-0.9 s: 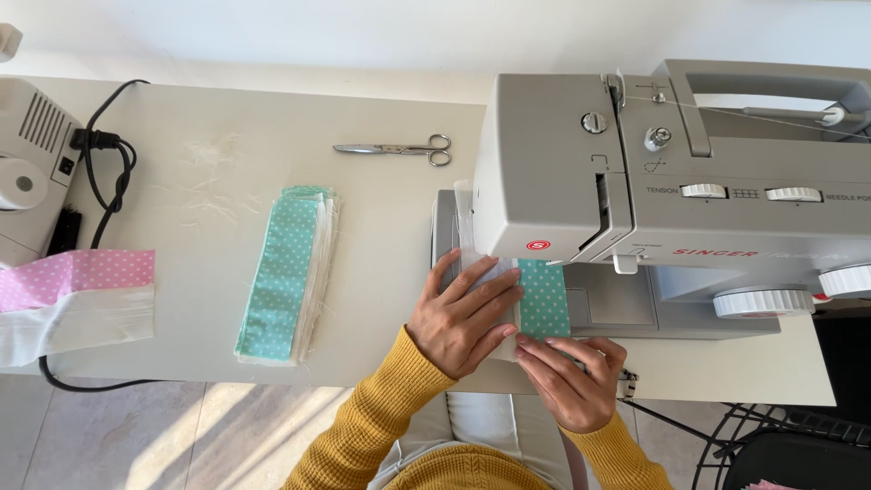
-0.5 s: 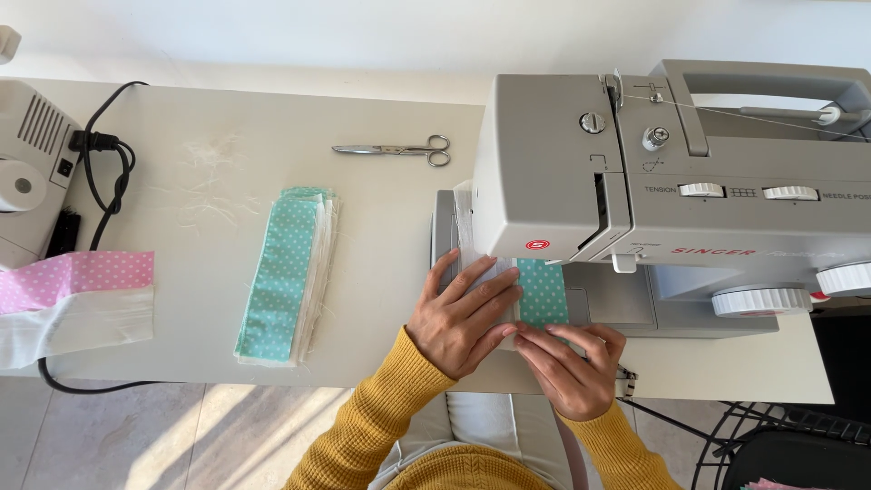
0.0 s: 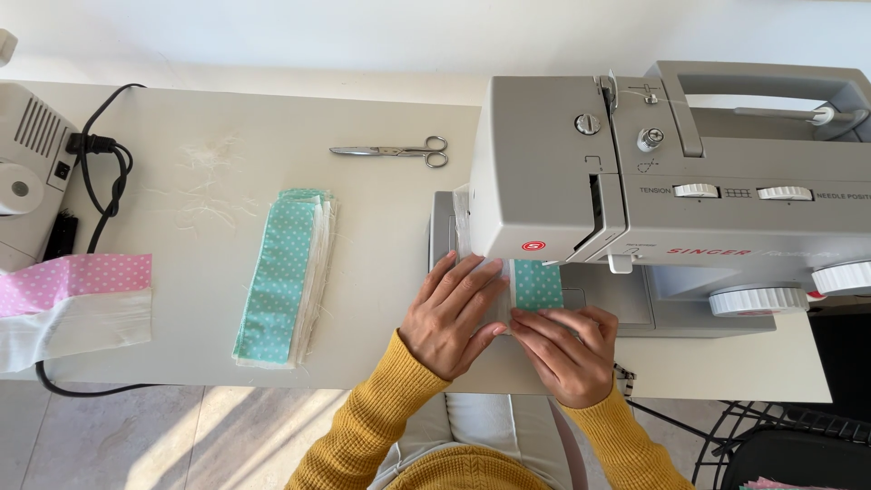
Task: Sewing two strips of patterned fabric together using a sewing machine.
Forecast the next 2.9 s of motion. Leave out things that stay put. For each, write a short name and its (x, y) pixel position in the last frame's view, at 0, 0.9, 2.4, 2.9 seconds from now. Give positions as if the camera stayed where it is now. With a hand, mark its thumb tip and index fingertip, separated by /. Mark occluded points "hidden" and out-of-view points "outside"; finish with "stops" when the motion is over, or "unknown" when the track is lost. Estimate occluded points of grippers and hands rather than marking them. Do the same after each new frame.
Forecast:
teal polka-dot and white fabric piece: (520, 276) (509, 269) (465, 227) (462, 212)
left hand: (505, 324)/(499, 275) (494, 324)/(480, 260) (475, 314)/(456, 249) (474, 312)/(454, 247)
right hand: (514, 330)/(519, 324) (506, 330)/(515, 297) (515, 300)/(513, 259) (558, 294)/(574, 278)

